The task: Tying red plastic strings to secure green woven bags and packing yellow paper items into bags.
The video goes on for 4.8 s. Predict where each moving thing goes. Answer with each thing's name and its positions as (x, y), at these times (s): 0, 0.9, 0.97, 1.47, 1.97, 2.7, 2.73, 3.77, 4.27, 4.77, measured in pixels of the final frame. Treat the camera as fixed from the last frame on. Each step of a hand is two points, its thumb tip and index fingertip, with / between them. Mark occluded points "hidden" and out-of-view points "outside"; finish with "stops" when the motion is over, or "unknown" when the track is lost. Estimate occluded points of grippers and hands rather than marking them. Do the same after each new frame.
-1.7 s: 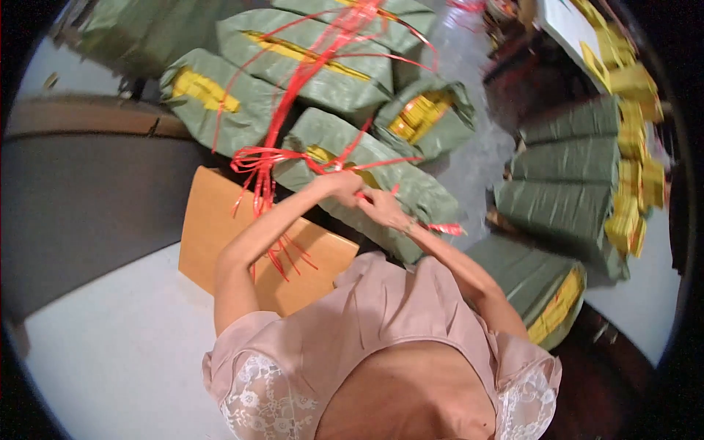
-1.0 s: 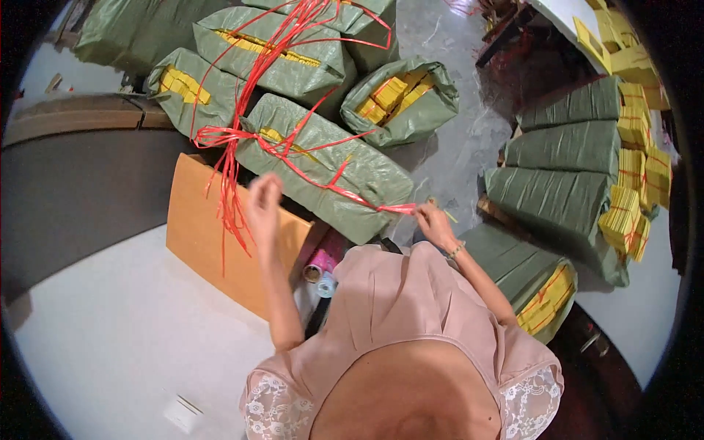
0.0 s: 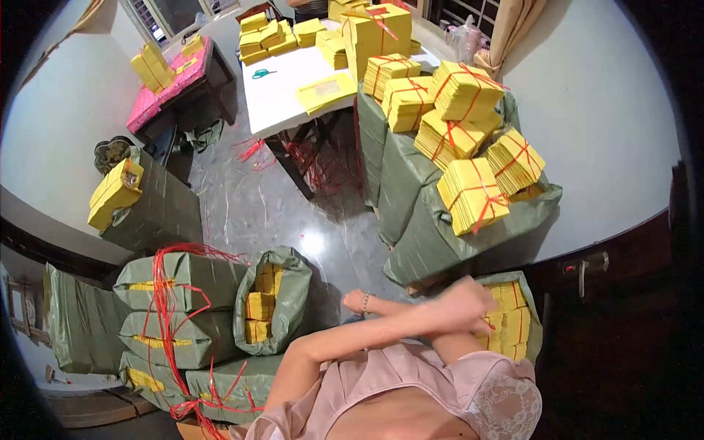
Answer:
bundle of yellow paper tied with red string: (465, 91) (465, 91) (465, 91) (465, 91) (465, 91) (465, 91) (465, 91) (465, 91) (458, 93) (414, 64)
left hand: (486, 330)/(502, 303) (459, 216)/(455, 199) (469, 208)/(465, 189) (314, 319)/(307, 316) (474, 376)/(475, 372) (404, 422)/(404, 416) (392, 420)/(393, 415) (422, 95)/(426, 109) (419, 81)/(420, 107) (361, 73)/(387, 72)
right hand: (350, 305)/(349, 303) (359, 252)/(358, 253) (358, 252)/(357, 252) (373, 255)/(372, 255) (374, 250)/(374, 248) (361, 256)/(361, 254) (361, 256)/(361, 254) (510, 93)/(506, 96) (480, 82)/(483, 94) (435, 76)/(465, 61)

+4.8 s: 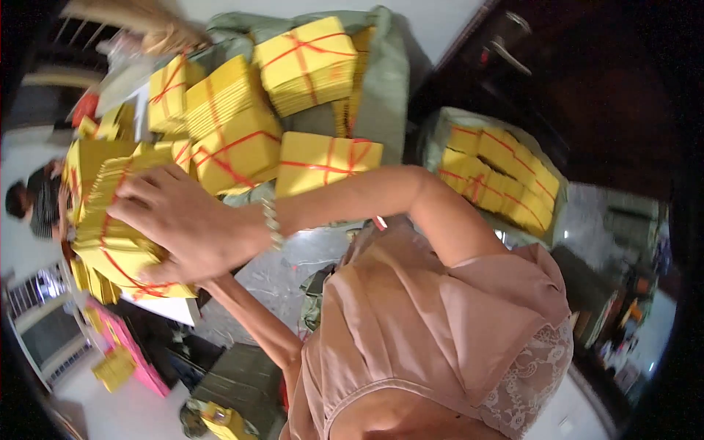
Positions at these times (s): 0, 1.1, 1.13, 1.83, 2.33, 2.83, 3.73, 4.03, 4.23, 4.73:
bundle of yellow paper tied with red string: (132, 229) (321, 348) (322, 348) (325, 323) (326, 323) (332, 326) (319, 319) stops
open green woven bag of yellow bundles: (353, 318) (353, 318) (353, 318) (355, 324) (352, 331) (352, 331) (337, 337) (338, 340) stops
left hand: (144, 262)/(142, 229) (335, 360)/(324, 347) (335, 362)/(324, 348) (350, 331)/(353, 327) (326, 323)/(338, 320) (319, 318)/(348, 331) (311, 318)/(338, 331) (322, 324)/(327, 314) (322, 326)/(329, 319) (319, 324)/(326, 324)
right hand: (152, 273)/(120, 206) (309, 360)/(290, 345) (307, 359)/(291, 345) (316, 331)/(300, 314) (330, 324)/(310, 324) (311, 309)/(300, 311) (297, 322)/(293, 321) (299, 326)/(297, 326) (299, 327)/(297, 328) (294, 328)/(293, 329)

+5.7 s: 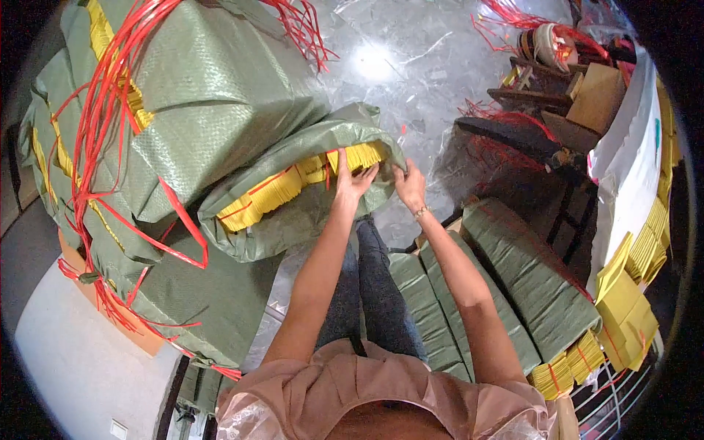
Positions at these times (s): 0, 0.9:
left hand: (342, 148)/(359, 161) (342, 128)/(328, 122)
right hand: (392, 169)/(402, 163) (374, 146)/(365, 143)

